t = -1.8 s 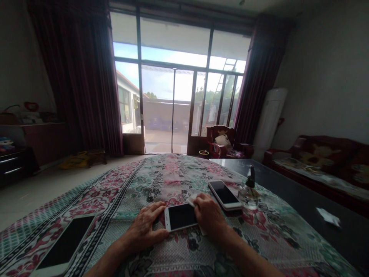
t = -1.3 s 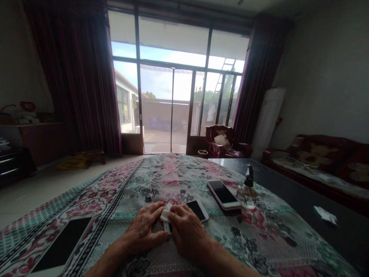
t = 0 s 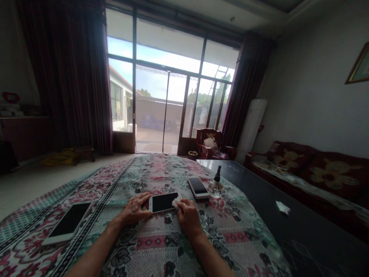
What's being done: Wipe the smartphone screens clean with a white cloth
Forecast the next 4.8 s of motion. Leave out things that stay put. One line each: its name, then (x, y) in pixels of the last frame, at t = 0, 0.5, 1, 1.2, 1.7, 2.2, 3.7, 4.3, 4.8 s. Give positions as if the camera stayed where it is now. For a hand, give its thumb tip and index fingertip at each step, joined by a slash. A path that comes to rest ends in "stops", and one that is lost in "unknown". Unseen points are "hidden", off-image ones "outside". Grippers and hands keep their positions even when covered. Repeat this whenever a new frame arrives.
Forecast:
white cloth: (176, 203) (175, 199) (172, 192) (172, 198) (172, 194) (157, 197) (158, 197) (167, 194) (170, 193)
right hand: (182, 209)/(176, 206) (181, 204)/(174, 202) (178, 196)/(172, 194) (179, 203)/(172, 201) (177, 195)/(173, 198) (161, 200)/(158, 202) (161, 204)/(156, 203) (172, 198)/(167, 198) (174, 195)/(170, 196)

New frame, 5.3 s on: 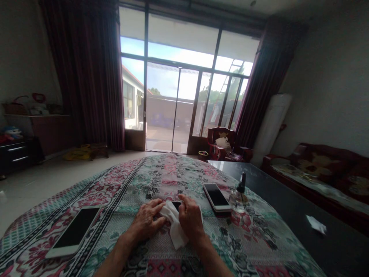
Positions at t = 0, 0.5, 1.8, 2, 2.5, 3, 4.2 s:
white cloth: (175, 223) (177, 225) (163, 232) (167, 229) (176, 218) (177, 219) (189, 209)
left hand: (164, 219)/(167, 204) (163, 216)/(166, 204) (166, 212)/(170, 206) (171, 213)/(177, 215) (170, 220)/(181, 224) (172, 222)/(181, 228) (188, 218)/(194, 223)
right hand: (184, 205)/(178, 196) (193, 227)/(187, 201) (193, 228)/(190, 201) (195, 229)/(189, 203) (197, 228)/(189, 204) (199, 229)/(189, 203) (195, 226)/(189, 203)

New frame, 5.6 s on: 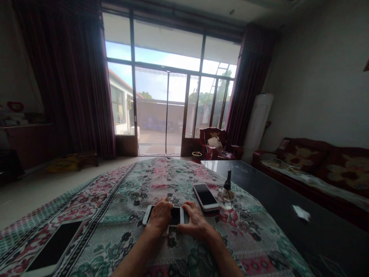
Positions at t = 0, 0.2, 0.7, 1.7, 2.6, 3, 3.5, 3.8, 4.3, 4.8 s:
white cloth: (167, 201) (154, 224) (151, 207) (151, 207) (152, 207) (152, 207) (150, 218) (152, 206) (151, 216) (154, 210)
left hand: (169, 208)/(173, 211) (155, 207)/(159, 210) (152, 207)/(157, 210) (151, 209)/(157, 210) (149, 211)/(157, 213) (148, 211)/(156, 211) (145, 224)/(154, 222) (150, 209)/(157, 211) (146, 222)/(156, 216) (151, 212)/(158, 213)

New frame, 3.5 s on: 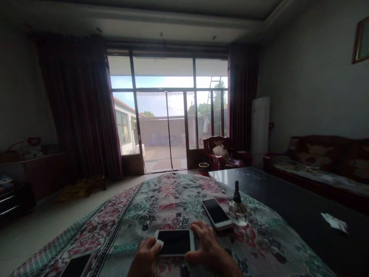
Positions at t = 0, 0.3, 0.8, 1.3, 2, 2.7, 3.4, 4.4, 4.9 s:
white cloth: (159, 245) (160, 231) (161, 242) (162, 234) (158, 245) (182, 250) (178, 250) (179, 251) (185, 252)
left hand: (155, 252)/(164, 249) (159, 234)/(166, 235) (155, 250)/(166, 242) (159, 238)/(168, 238) (156, 251)/(165, 246) (181, 261)/(187, 261) (178, 256)/(182, 260) (177, 256)/(185, 261) (185, 255)/(193, 263)

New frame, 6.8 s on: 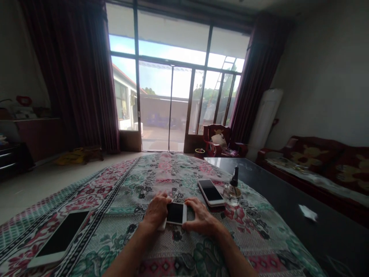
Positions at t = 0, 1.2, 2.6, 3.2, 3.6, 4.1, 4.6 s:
white cloth: (164, 218) (158, 216) (174, 232) (153, 215) (155, 202) (150, 212) (152, 209)
white smartphone with black screen: (173, 213) (170, 212) (161, 209) (168, 210) stops
left hand: (168, 203)/(172, 208) (162, 201)/(166, 206) (179, 216)/(181, 215) (152, 200)/(157, 204) (152, 205)/(159, 205) (144, 218)/(154, 213) (151, 201)/(158, 201)

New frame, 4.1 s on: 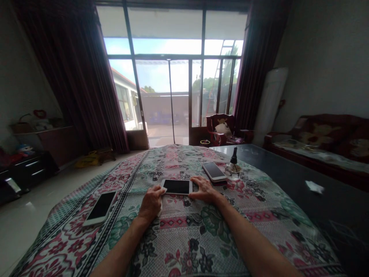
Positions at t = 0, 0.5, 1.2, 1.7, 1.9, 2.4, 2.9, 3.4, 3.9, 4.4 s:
white cloth: (163, 190) (164, 188) (164, 189) (173, 189) (186, 190) (170, 187) (187, 190) (165, 182) (183, 185) (165, 181)
left hand: (159, 194)/(167, 190) (163, 182)/(169, 183) (160, 192)/(167, 191) (170, 191)/(176, 192) (183, 192)/(190, 194) (168, 187)/(173, 192) (188, 194)/(193, 197) (164, 185)/(170, 185) (181, 190)/(188, 189) (164, 185)/(170, 184)

